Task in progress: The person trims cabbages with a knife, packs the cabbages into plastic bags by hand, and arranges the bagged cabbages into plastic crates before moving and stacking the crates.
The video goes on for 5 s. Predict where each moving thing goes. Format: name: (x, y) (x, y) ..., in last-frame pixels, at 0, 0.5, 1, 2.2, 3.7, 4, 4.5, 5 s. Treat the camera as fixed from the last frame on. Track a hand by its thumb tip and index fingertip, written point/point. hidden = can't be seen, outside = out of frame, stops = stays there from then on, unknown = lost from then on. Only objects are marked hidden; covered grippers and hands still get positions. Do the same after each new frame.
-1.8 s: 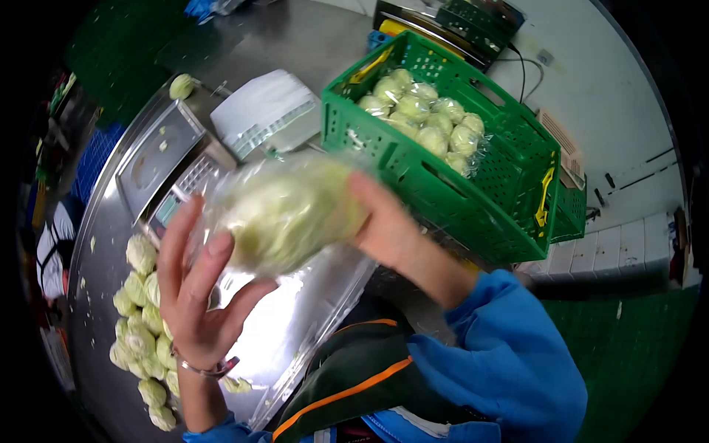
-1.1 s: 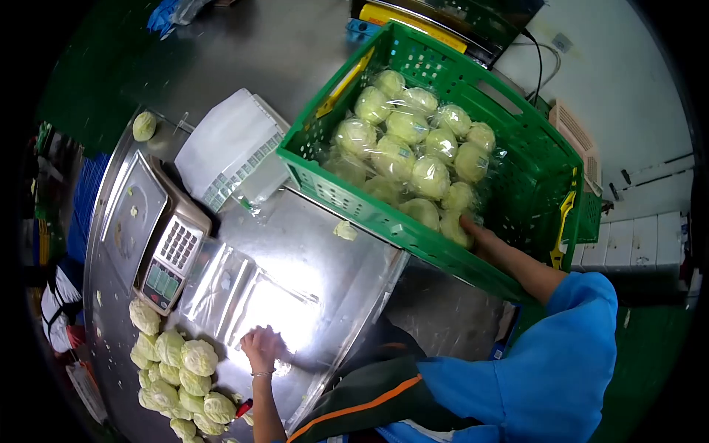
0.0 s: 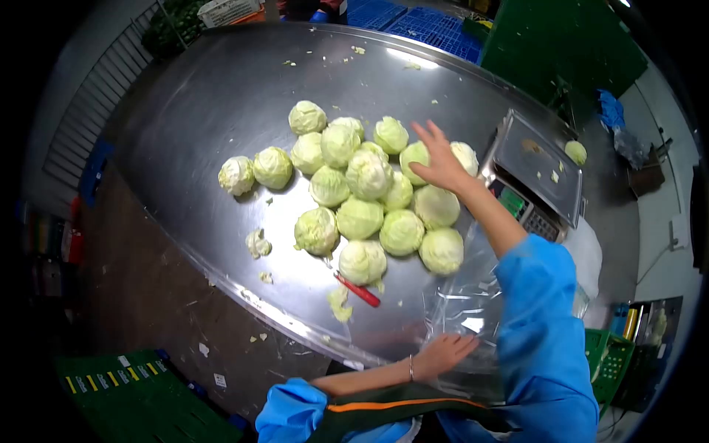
clear plastic bag: (465, 305) (471, 297) (464, 316) (440, 316) (480, 315) (454, 324) (500, 340) (514, 336)
pale green cabbage: (390, 134) (413, 122) (457, 343) (412, 308) (488, 313) (480, 310) (520, 345) (540, 350)
pale green cabbage: (369, 174) (369, 174) (369, 174) (395, 169) (480, 328) (459, 335) (508, 339) (520, 334)
left hand: (457, 357)/(470, 345) (445, 340)/(459, 328) (446, 372)/(475, 344) (429, 344)/(451, 312) (453, 304)/(476, 298) (426, 297)/(436, 279) (535, 342)/(535, 333) (520, 327)/(520, 316)
right hand: (415, 166)/(415, 124) (414, 132)/(422, 107) (484, 378)/(478, 362) (382, 173)/(399, 143) (532, 326)/(536, 317) (503, 339)/(505, 333) (556, 344)/(553, 339) (570, 353)/(569, 346)

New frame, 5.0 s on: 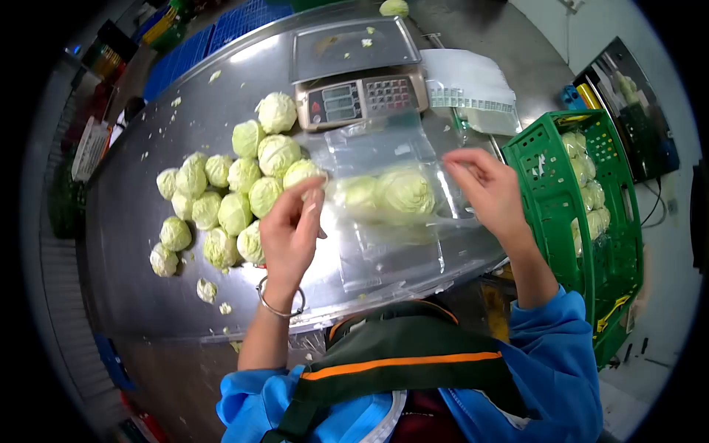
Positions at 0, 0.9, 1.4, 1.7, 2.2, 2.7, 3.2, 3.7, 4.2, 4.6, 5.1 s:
clear plastic bag: (393, 199) (355, 228) (308, 252) (330, 248) (340, 279) (325, 276) (354, 251) (370, 254) (362, 261) (356, 264) (342, 258)
pale green cabbage: (405, 192) (347, 245) (295, 254) (324, 238) (332, 269) (331, 274) (342, 235) (354, 238) (354, 238) (354, 238) (357, 251)
pale green cabbage: (359, 196) (299, 255) (274, 279) (285, 251) (290, 272) (287, 281) (304, 256) (312, 254) (312, 254) (312, 254) (311, 263)
left hand: (317, 193)/(322, 182) (272, 284)/(278, 260) (228, 286)/(239, 267) (306, 302)/(299, 286) (327, 315)/(336, 327) (227, 293)/(237, 316) (316, 290)/(326, 310) (328, 283)/(342, 296) (340, 291)/(354, 304) (302, 293)/(302, 296) (264, 259)/(279, 249)
right hand: (453, 166)/(449, 160) (382, 166)/(370, 154) (319, 187)/(308, 182) (383, 211)/(376, 198) (381, 281)/(370, 269) (357, 207)/(362, 205) (396, 213)/(391, 204) (425, 360)/(430, 355) (367, 323)/(366, 317) (511, 312)/(499, 292) (428, 209)/(414, 205)

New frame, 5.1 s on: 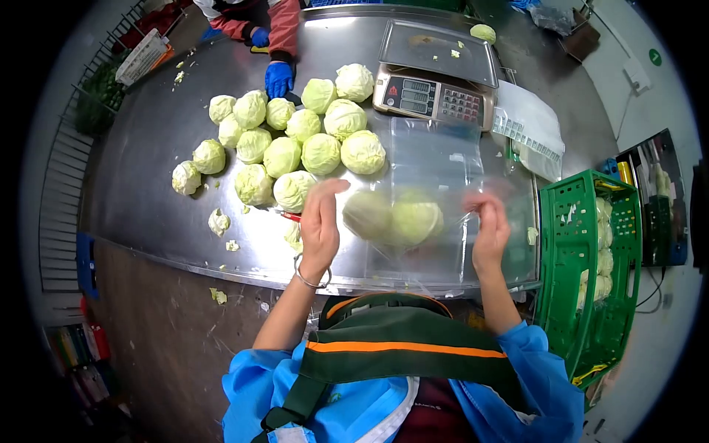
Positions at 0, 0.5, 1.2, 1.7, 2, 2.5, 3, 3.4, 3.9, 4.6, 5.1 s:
clear plastic bag: (401, 219) (372, 243) (375, 261) (360, 266) (360, 272) (571, 265) (600, 315) hidden hidden hidden hidden
pale green cabbage: (415, 218) (388, 241) (384, 261) (378, 264) (379, 272) (585, 270) (601, 303) hidden hidden hidden hidden
pale green cabbage: (368, 215) (348, 241) (351, 257) (340, 268) (337, 274) (558, 264) (602, 326) hidden hidden hidden hidden
pale green cabbage: (250, 109) (250, 109) (250, 109) (250, 109) (250, 109) (250, 109) (250, 109) (250, 109) (250, 109) (341, 79) (389, 149)
pale green cabbage: (259, 97) (259, 97) (259, 97) (259, 97) (259, 97) (259, 97) (259, 97) (259, 97) (259, 97) (243, 101) (363, 160)
left hand: (328, 193)/(343, 191) (317, 229)/(324, 233) (358, 254)/(355, 238) (345, 230)/(340, 222) (348, 244)/(350, 261) (563, 229)/(558, 262) (414, 249)/(413, 237) (407, 262)/(402, 256) (302, 219)/(299, 211) (242, 93)/(238, 84) (331, 171)/(327, 143)
right hand: (484, 204)/(473, 198) (434, 212)/(427, 227) (421, 254)/(417, 264) (375, 218)/(380, 225) (381, 268)/(387, 244) (601, 290)/(587, 262) (609, 331)/(608, 323) (613, 240)/(623, 239) (276, 124)/(277, 91) (376, 76)/(362, 79) (419, 163)/(395, 153)

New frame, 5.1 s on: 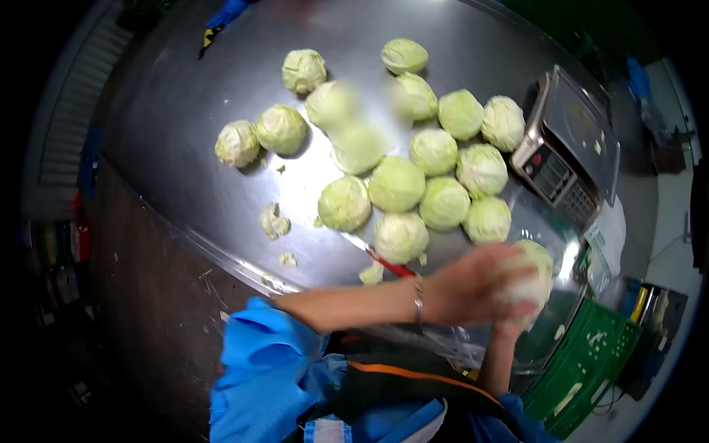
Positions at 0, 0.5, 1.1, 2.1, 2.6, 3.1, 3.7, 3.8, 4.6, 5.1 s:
pale green cabbage: (532, 262) (542, 359) (510, 361) (517, 308) (544, 304) (578, 336) (548, 317) (551, 320) (592, 373) (531, 391)
pale green cabbage: (518, 286) (521, 391) (507, 394) (489, 330) (531, 314) (584, 353) (530, 344) (528, 343) (575, 383) (515, 384)
clear plastic bag: (532, 238) (499, 283) (512, 284) (504, 287) (507, 297) (543, 324) (505, 311) (505, 313) (531, 343) (459, 373)
left hand: (502, 312)/(531, 305) (489, 357)/(507, 342) (504, 341)/(511, 336) (479, 332)/(482, 315) (538, 306)/(543, 301) (595, 330)/(602, 326) (503, 324)/(502, 311) (523, 332)/(527, 319) (595, 388)/(596, 379) (561, 366)/(558, 357)
right hand: (545, 289)/(529, 260) (550, 372)/(538, 354) (526, 365)/(508, 365) (503, 339)/(507, 336) (552, 318)/(545, 323) (603, 361)/(594, 372) (561, 356)/(557, 361) (556, 351)/(556, 349) (564, 403)/(560, 403) (514, 364)/(494, 348)

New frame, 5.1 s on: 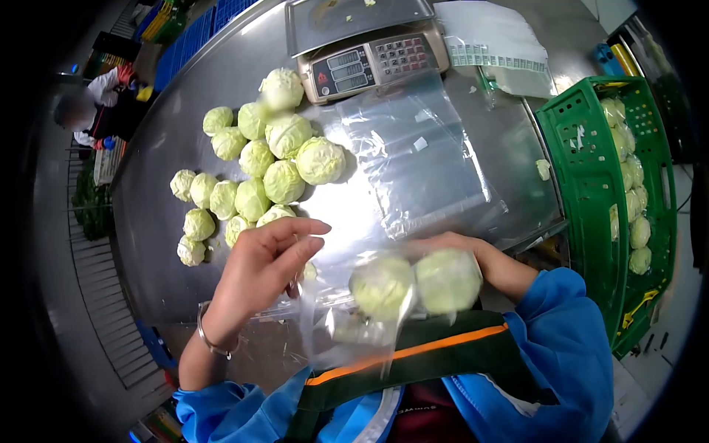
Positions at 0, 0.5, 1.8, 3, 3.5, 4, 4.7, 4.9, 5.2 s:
pale green cabbage: (446, 281) (392, 204) hidden (423, 191) (423, 191) (423, 191) (384, 247) (392, 250) (392, 255)
pale green cabbage: (383, 286) (350, 220) hidden (385, 190) (385, 190) (385, 190) (344, 252) (352, 256) (352, 260)
clear plastic bag: (382, 299) (362, 234) hidden (395, 247) (379, 248) (407, 222) (361, 257) (368, 259) (366, 264)
left hand: (320, 244)/(327, 234) (312, 224)/(314, 218) unknown
right hand: (418, 259)/(392, 255) (437, 194)/(427, 197) unknown

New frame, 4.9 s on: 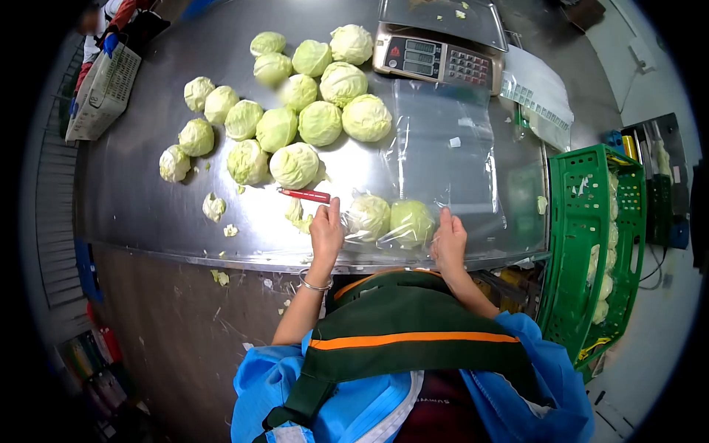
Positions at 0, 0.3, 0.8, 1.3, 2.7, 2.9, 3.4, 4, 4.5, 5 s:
pale green cabbage: (410, 224) (408, 229) (410, 224) (402, 239) hidden hidden hidden hidden hidden hidden
pale green cabbage: (368, 218) (366, 222) (375, 212) (364, 238) hidden hidden hidden hidden hidden hidden
pale green cabbage: (298, 92) (298, 92) (298, 92) (298, 92) (298, 92) (298, 92) (301, 91) (378, 175) (407, 204) (475, 204)
left hand: (336, 201)/(335, 222) (331, 221)/(333, 226) (384, 218)/(384, 194) (368, 240)/(360, 212) (439, 213)/(443, 202) (351, 176)/(345, 159) (312, 89)/(288, 80) (219, 86)/(214, 76) (275, 47)/(257, 36) (419, 208)/(423, 196)
right hand: (447, 212)/(440, 226) (439, 224)/(430, 239) (436, 214)/(432, 227) (401, 206)/(393, 213) (597, 324)/(593, 322) (632, 299)/(634, 299) (329, 124)/(321, 115) (407, 144)/(363, 148) (439, 185)/(401, 182) (500, 206)/(473, 177)

